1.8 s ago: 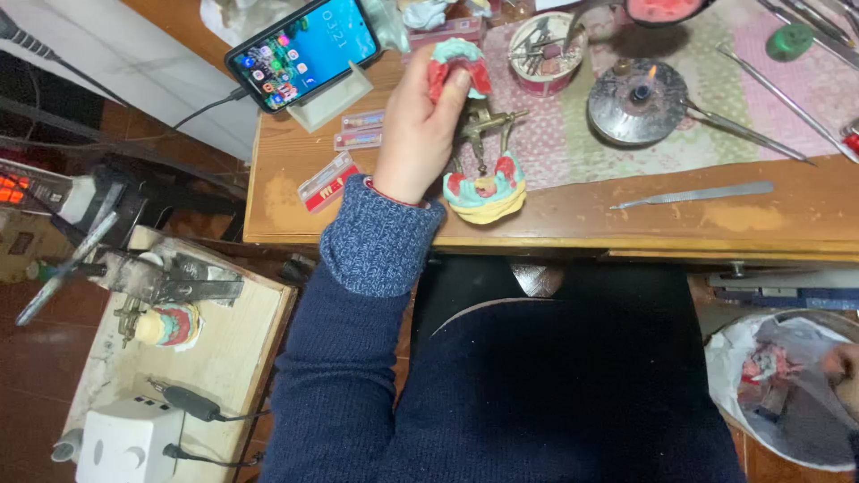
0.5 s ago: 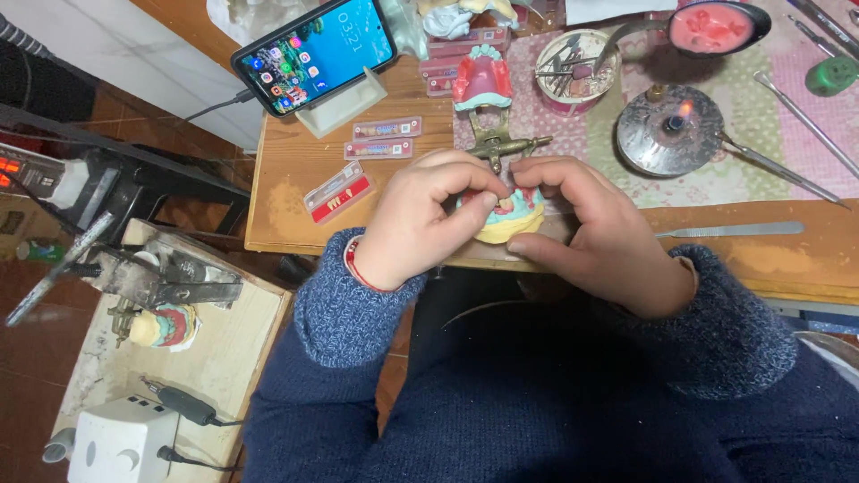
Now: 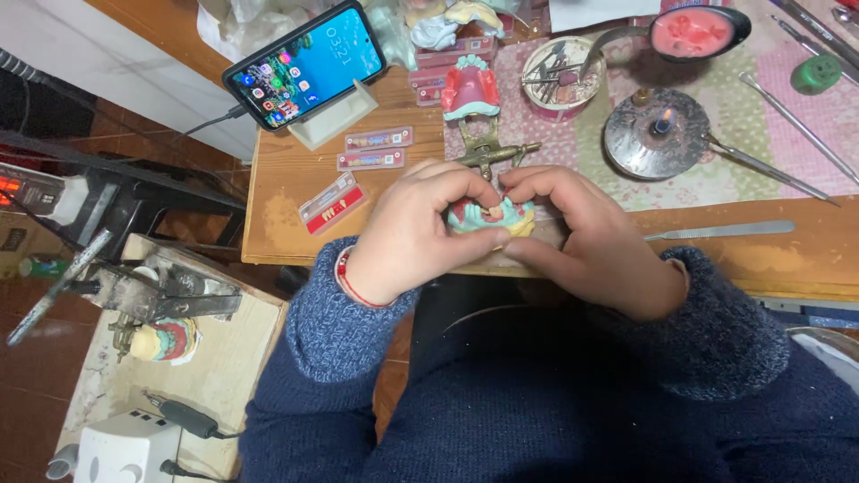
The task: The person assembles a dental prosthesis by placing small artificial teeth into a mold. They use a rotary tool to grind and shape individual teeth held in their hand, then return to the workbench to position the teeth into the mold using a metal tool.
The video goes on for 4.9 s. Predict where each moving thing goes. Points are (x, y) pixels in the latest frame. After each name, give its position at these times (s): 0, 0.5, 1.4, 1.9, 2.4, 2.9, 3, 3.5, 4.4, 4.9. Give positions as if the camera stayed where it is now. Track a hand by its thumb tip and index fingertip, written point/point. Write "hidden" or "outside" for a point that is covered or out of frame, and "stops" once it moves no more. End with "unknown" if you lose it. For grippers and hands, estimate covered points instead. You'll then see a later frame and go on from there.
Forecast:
left hand: (498, 234)/(485, 205) (500, 255)/(461, 191) (504, 254)/(465, 195) (501, 254)/(463, 200) (499, 254)/(461, 201) (501, 254)/(462, 200) (500, 253)/(462, 198) (490, 228)/(480, 196) (393, 198)/(385, 202) (386, 202)/(384, 188)
right hand: (512, 245)/(515, 198) (500, 213)/(495, 196) (501, 214)/(493, 202) (502, 221)/(490, 203) (495, 222)/(488, 207) (497, 222)/(490, 204) (496, 221)/(494, 205) (496, 219)/(496, 199) (500, 209)/(500, 191) (507, 209)/(497, 200)

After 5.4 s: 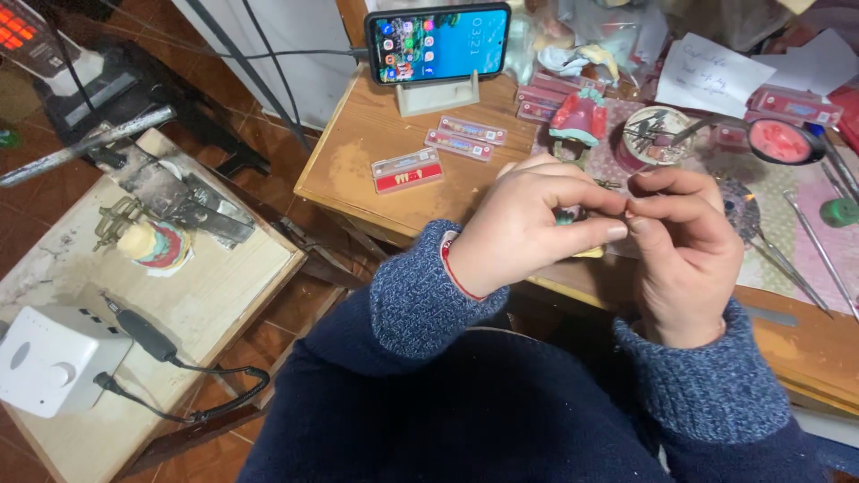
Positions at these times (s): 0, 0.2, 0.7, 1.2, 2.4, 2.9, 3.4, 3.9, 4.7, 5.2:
small artificial tooth: (627, 215) (637, 217) (665, 226) (719, 242) hidden hidden hidden (549, 337) (251, 384) hidden
gray rotary handpiece with pink bit: (142, 331) (142, 331) (142, 331) (142, 331) (142, 331) (142, 331) (142, 331) (142, 331) (142, 331) (161, 332)
left hand: (612, 231)/(610, 209) (629, 234)/(628, 219) (656, 232)/(659, 230) (712, 251)/(711, 241) (802, 106)/(803, 93) (781, 110)/(784, 100) (835, 96)/(837, 79) (541, 379)/(545, 347) (247, 406)/(243, 402) (131, 363)/(123, 364)
right hand: (630, 215)/(636, 216) (632, 220)/(642, 221) (651, 237)/(671, 237) (718, 259)/(736, 244) outside outside (857, 230)/outside (561, 329)/(570, 319) (267, 382)/(261, 368) (184, 348)/(174, 307)

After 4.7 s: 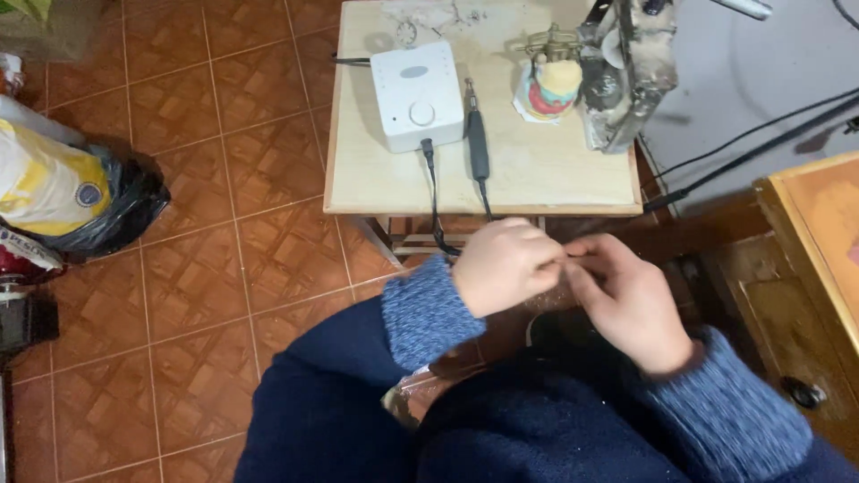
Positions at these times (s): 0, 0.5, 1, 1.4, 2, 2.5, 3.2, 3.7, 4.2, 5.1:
small artificial tooth: (564, 258) hidden hidden hidden (581, 221) (606, 229) (603, 236) (607, 243) (621, 245) (628, 251)
gray rotary handpiece with pink bit: (476, 138) (477, 128) (605, 145) (598, 199) (635, 230) (642, 232) (650, 236) (652, 246) (659, 242) (641, 248)
left hand: (555, 272)/(553, 266) (466, 136)/(462, 131) (453, 129)/(452, 129) (458, 126)/(456, 125) (583, 224)/(591, 208) (598, 230)/(619, 210) (600, 243)/(613, 220) (611, 246)/(618, 229) (613, 250)/(623, 229) (620, 251)/(631, 232)
right hand: (572, 269)/(571, 251) (472, 156)/(496, 117) (593, 163)/(583, 162) (585, 185)/(578, 208) (598, 225)/(587, 225) (608, 230)/(603, 222) (608, 235)/(605, 233) (611, 237)/(603, 247) (630, 250)/(628, 246) (610, 269)/(626, 258)

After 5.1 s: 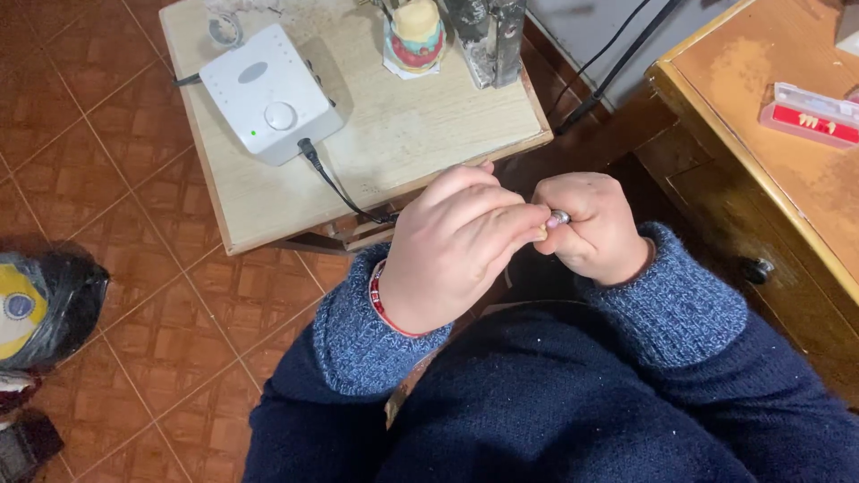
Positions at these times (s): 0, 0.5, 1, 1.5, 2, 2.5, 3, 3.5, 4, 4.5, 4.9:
gray rotary handpiece with pink bit: (560, 217) (558, 219) (561, 215) (566, 214) (565, 218) (563, 221) (562, 217) (582, 211) stops
left hand: (535, 232)/(537, 211) (537, 230)/(535, 213) (537, 230)/(541, 213) (545, 233)/(550, 213) (547, 237)/(551, 218) (548, 240)/(548, 221) (539, 236)/(542, 218) (517, 225)/(536, 198) (521, 226)/(534, 205) (528, 225)/(537, 201) (532, 229)/(539, 210)
right hand: (535, 248)/(556, 223) (531, 244)/(557, 224) (532, 240)/(556, 219) (539, 243)/(557, 218) (540, 250)/(556, 223) (539, 250)/(557, 228) (536, 247)/(550, 217) (540, 210)/(530, 208) (543, 220)/(542, 215) (545, 217)/(541, 213) (548, 225)/(545, 221)

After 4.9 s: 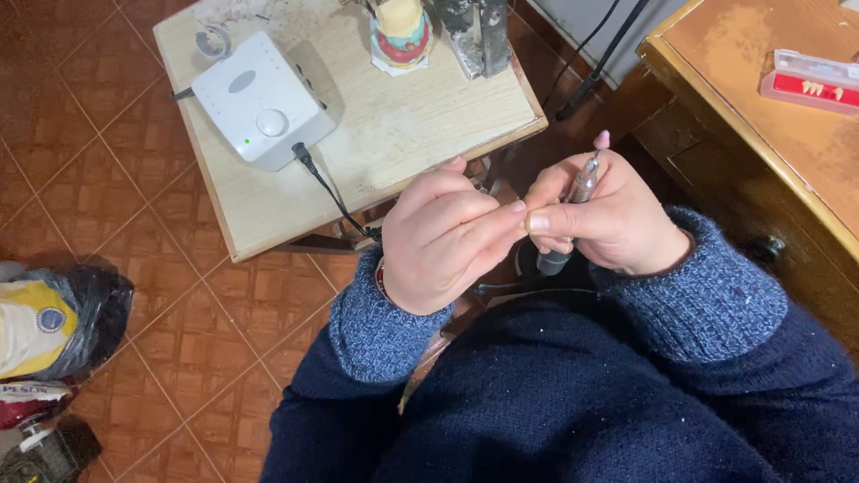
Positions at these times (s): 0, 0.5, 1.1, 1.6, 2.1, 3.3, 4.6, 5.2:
small artificial tooth: (526, 223) (539, 246) (539, 245) (541, 244) (540, 245) (542, 246) hidden (798, 301)
gray rotary handpiece with pink bit: (573, 204) (555, 226) (555, 229) (555, 225) (552, 229) (555, 228) (388, 96) (409, 120)
left hand: (518, 224)/(520, 206) (534, 245)/(536, 224) (540, 246)/(538, 227) (540, 254)/(547, 231) (540, 252)/(542, 225) (538, 251)/(538, 228) (365, 123)/(368, 114) (811, 320)/(831, 316)
right hand: (536, 219)/(533, 216) (527, 266)/(546, 230) (527, 263)/(545, 230) (529, 261)/(548, 233) (534, 263)/(524, 235) (524, 260)/(547, 231) (391, 128)/(389, 116) (787, 306)/(756, 293)

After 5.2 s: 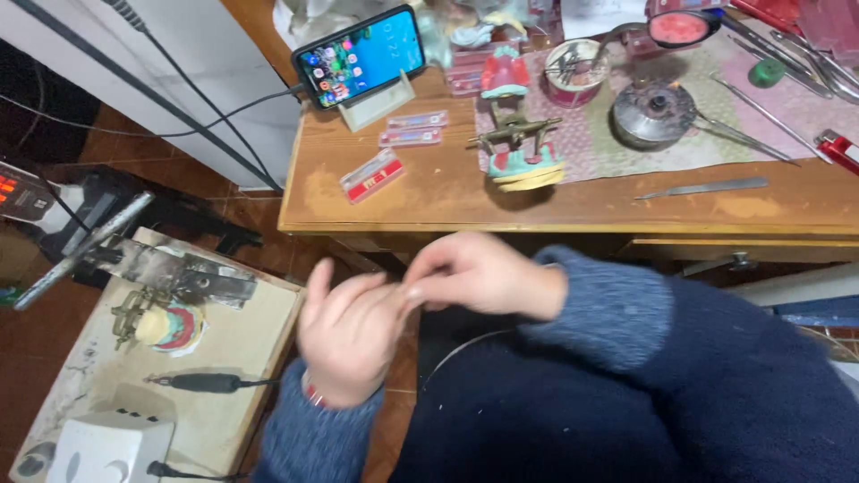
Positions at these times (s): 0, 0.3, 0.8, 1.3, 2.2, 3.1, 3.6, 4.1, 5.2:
hinged metal articulator with dental casts: (513, 131) (513, 131) (523, 109) (523, 111) (555, 121) (546, 114) (543, 115) (545, 114) (551, 113)
small artificial tooth: (405, 291) (458, 236) (539, 150) (540, 153) hidden hidden hidden hidden hidden
double-ended metal wax tool: (745, 140) (745, 140) (745, 140) (745, 140) (745, 140) (746, 144) (786, 69) (763, 73) (742, 114)
left hand: (408, 300)/(400, 296) (538, 205)/(508, 181) (555, 183)/(512, 120) (552, 177)/(514, 123) (565, 200)/(550, 158) (568, 201)/(560, 155) (569, 204)/(561, 157) (572, 204)/(563, 155) (584, 210)/(578, 165)
right hand: (414, 293)/(409, 295) (556, 147)/(550, 149) (550, 144)/(542, 148) (554, 147)/(547, 146) (642, 169)/(648, 159) (770, 137)/(751, 124) (798, 40)/(764, 45) (781, 47)/(751, 54) (793, 91)/(755, 104)

